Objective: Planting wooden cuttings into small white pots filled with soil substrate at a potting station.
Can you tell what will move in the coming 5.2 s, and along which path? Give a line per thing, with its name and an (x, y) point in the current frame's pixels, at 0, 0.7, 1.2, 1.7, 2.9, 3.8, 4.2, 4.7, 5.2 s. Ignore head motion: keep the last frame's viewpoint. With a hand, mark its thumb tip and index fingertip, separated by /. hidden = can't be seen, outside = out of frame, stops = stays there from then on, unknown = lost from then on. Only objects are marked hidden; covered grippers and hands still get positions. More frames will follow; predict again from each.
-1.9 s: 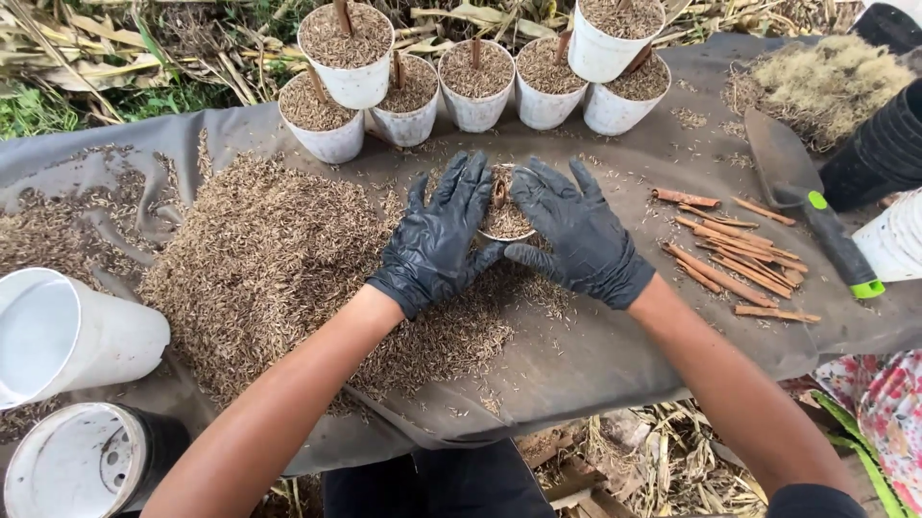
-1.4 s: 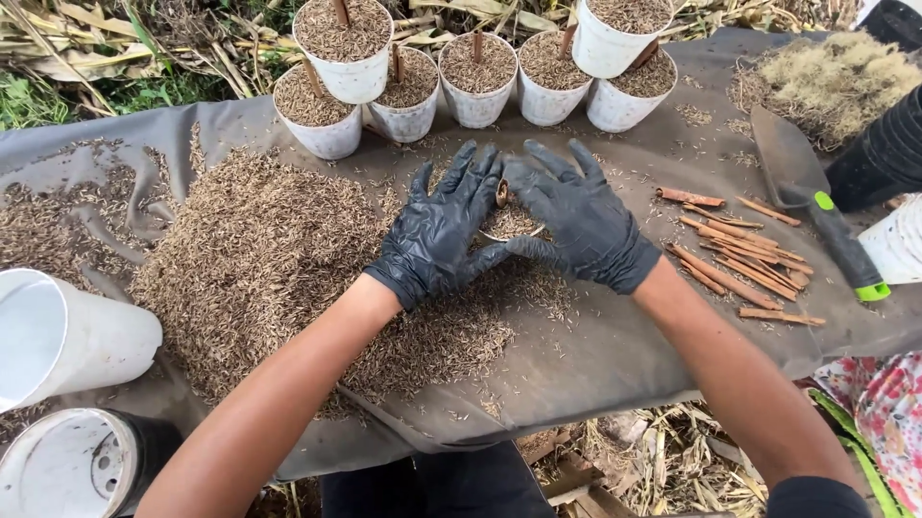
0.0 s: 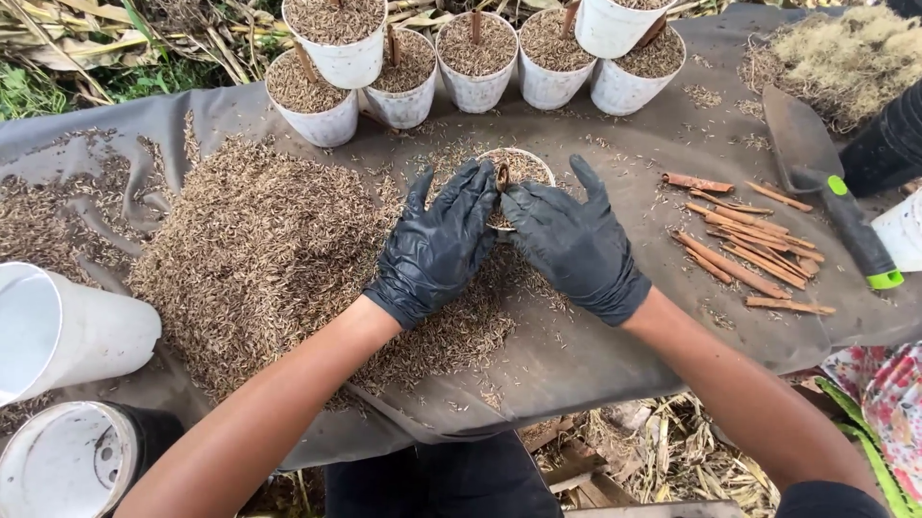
right hand: (510, 236)/(502, 207) (503, 179)/(506, 171) (508, 174)/(518, 172) (507, 174)/(518, 169) (503, 172)/(517, 170) (502, 173)/(519, 172) (503, 170)/(519, 171) (508, 172)/(515, 168) (515, 232)/(525, 190)

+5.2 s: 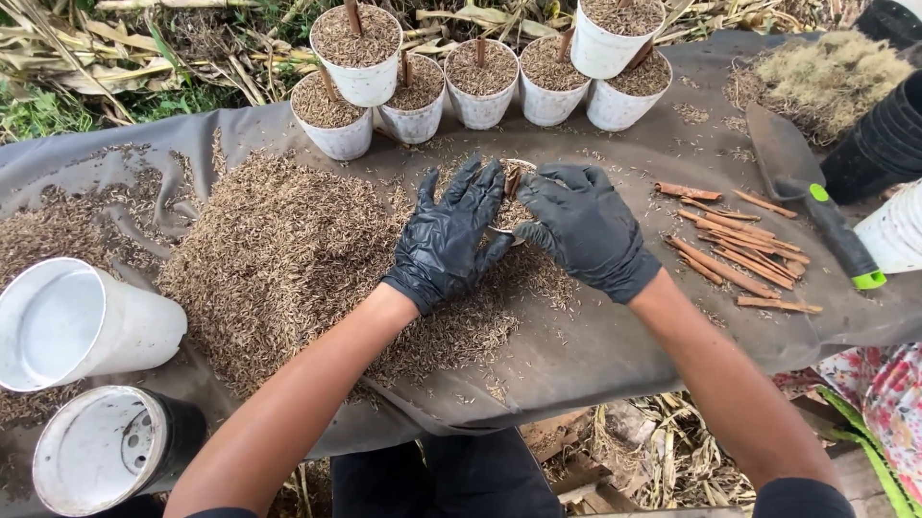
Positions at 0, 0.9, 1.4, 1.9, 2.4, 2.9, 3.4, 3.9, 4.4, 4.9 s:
left hand: (518, 248)/(515, 181) (529, 219)/(505, 165) (513, 249)/(510, 187) (512, 241)/(504, 186) (515, 243)/(509, 187) (508, 214)/(511, 166) (521, 250)/(514, 182) (526, 240)/(489, 152) (510, 238)/(483, 155) (521, 246)/(513, 183)
right hand: (517, 237)/(526, 198) (516, 252)/(516, 177) (519, 235)/(517, 179) (507, 246)/(494, 172) (503, 242)/(500, 177) (521, 248)/(528, 164) (511, 247)/(513, 178) (526, 233)/(550, 165) (539, 208)/(552, 151) (497, 241)/(522, 180)

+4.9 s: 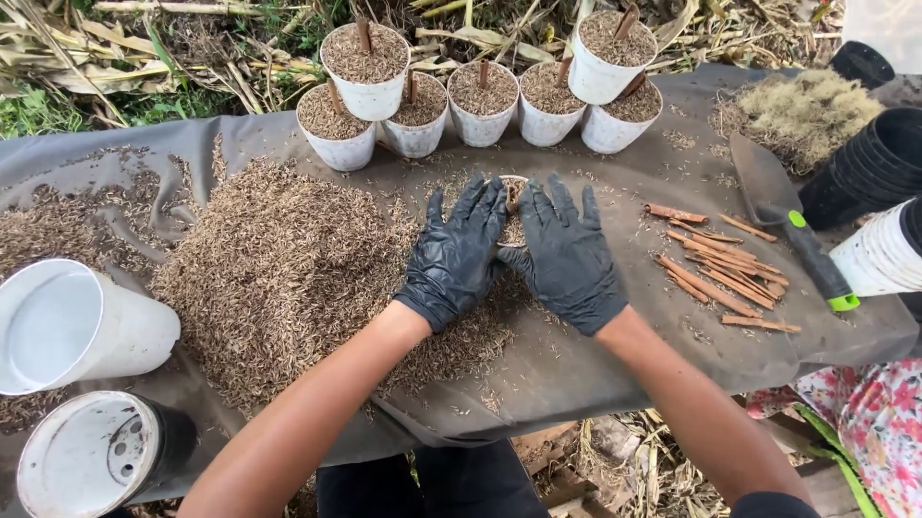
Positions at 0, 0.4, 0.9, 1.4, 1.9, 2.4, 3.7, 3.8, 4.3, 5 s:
left hand: (518, 261)/(512, 199) (509, 239)/(510, 198) (505, 237)/(499, 192) (516, 254)/(517, 194) (517, 228)/(502, 198) (507, 263)/(510, 193) (499, 289)/(507, 223) (487, 288)/(494, 212) (373, 309)/(349, 243) (324, 323)/(288, 270)
right hand: (495, 255)/(520, 197) (527, 240)/(515, 199) (506, 253)/(515, 197) (510, 258)/(512, 186) (509, 261)/(507, 200) (505, 267)/(503, 236) (519, 250)/(513, 227) (515, 254)/(518, 225) (403, 325)/(399, 281) (382, 313)/(378, 296)

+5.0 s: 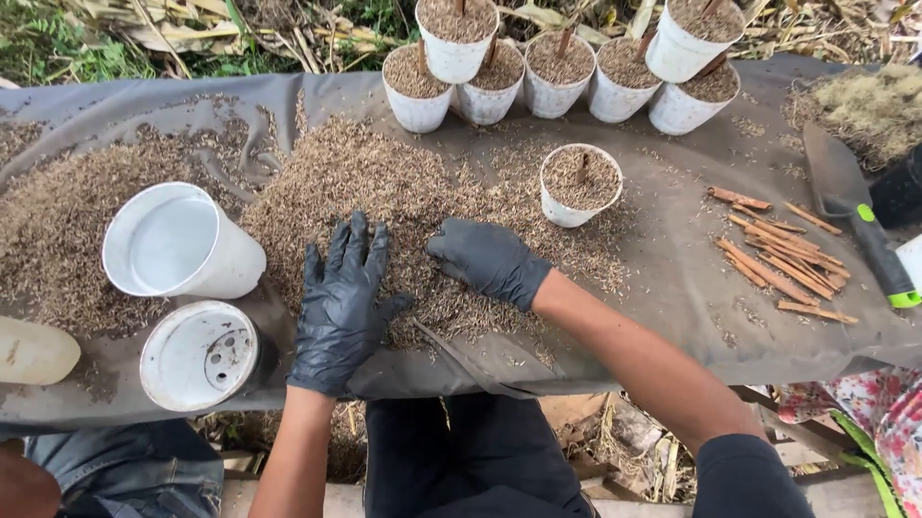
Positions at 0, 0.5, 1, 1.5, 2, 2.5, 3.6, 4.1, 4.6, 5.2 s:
left hand: (400, 266)/(377, 212) (414, 292)/(381, 223) (416, 289)/(361, 237) (423, 291)/(374, 234) (424, 294)/(379, 237) (426, 296)/(384, 236) (424, 297)/(383, 239) (422, 296)/(383, 239) stops
right hand: (442, 269)/(440, 254) (448, 255)/(444, 239) (448, 230)/(434, 204) (437, 245)/(444, 238) (481, 186)/(494, 190) (568, 141)/(568, 137) (582, 142)/(576, 143) (604, 186)/(604, 182) (565, 140)/(554, 140) (611, 161)/(592, 151)

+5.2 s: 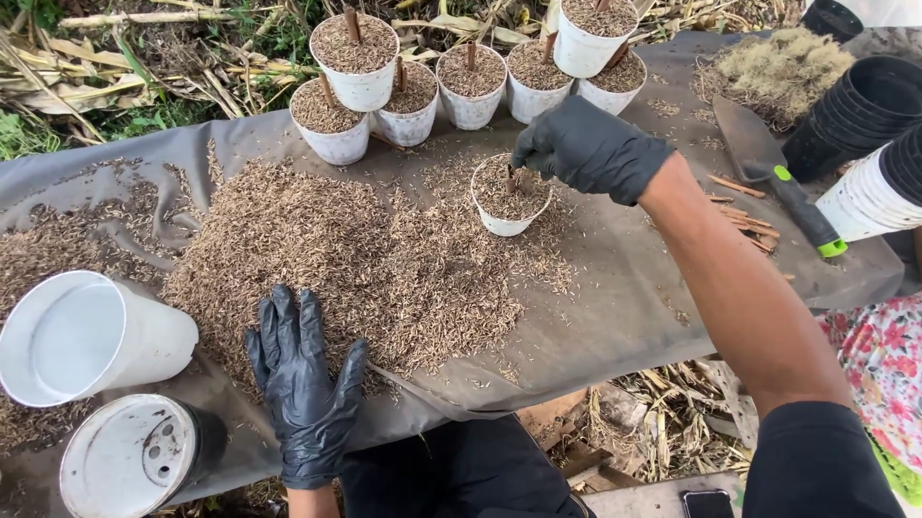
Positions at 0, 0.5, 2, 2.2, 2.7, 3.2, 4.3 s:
right hand: (533, 167)/(513, 160) (552, 148)/(518, 149) (418, 212)/(438, 218) (470, 185)/(462, 171) (485, 201)/(488, 191) (531, 179)/(527, 165) (504, 140)/(500, 145)

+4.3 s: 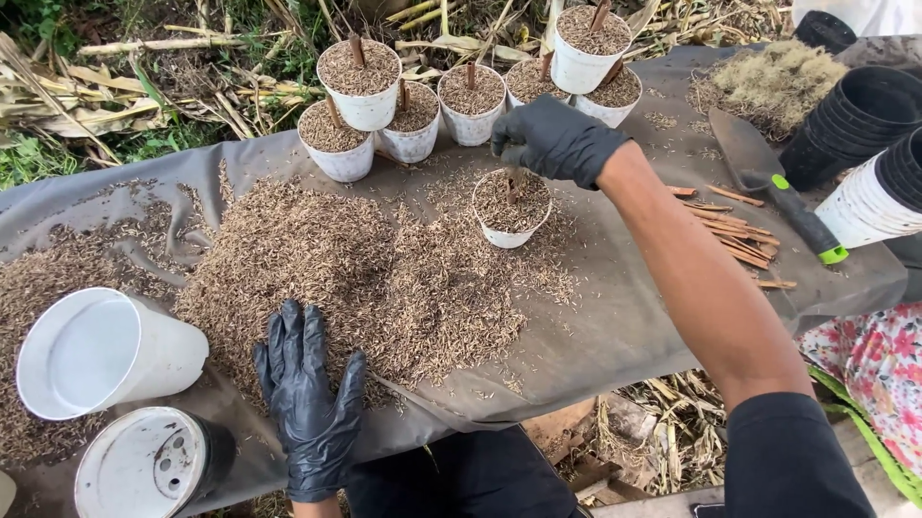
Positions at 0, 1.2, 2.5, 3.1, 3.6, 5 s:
small white pot filled with substrate and a wooden cutting: (511, 207) (511, 207) (465, 238) (422, 261) (409, 277) (413, 274)
left hand: (356, 352)/(311, 309) (357, 352)/(309, 312) (361, 349)/(317, 311) (365, 367)/(313, 325) (423, 305)/(380, 255) (448, 332)/(396, 241)
right hand: (504, 156)/(500, 160) (518, 144)/(516, 145) (459, 271)/(469, 185) (420, 307)/(422, 210) (405, 330)/(401, 214) (420, 328)/(391, 230)

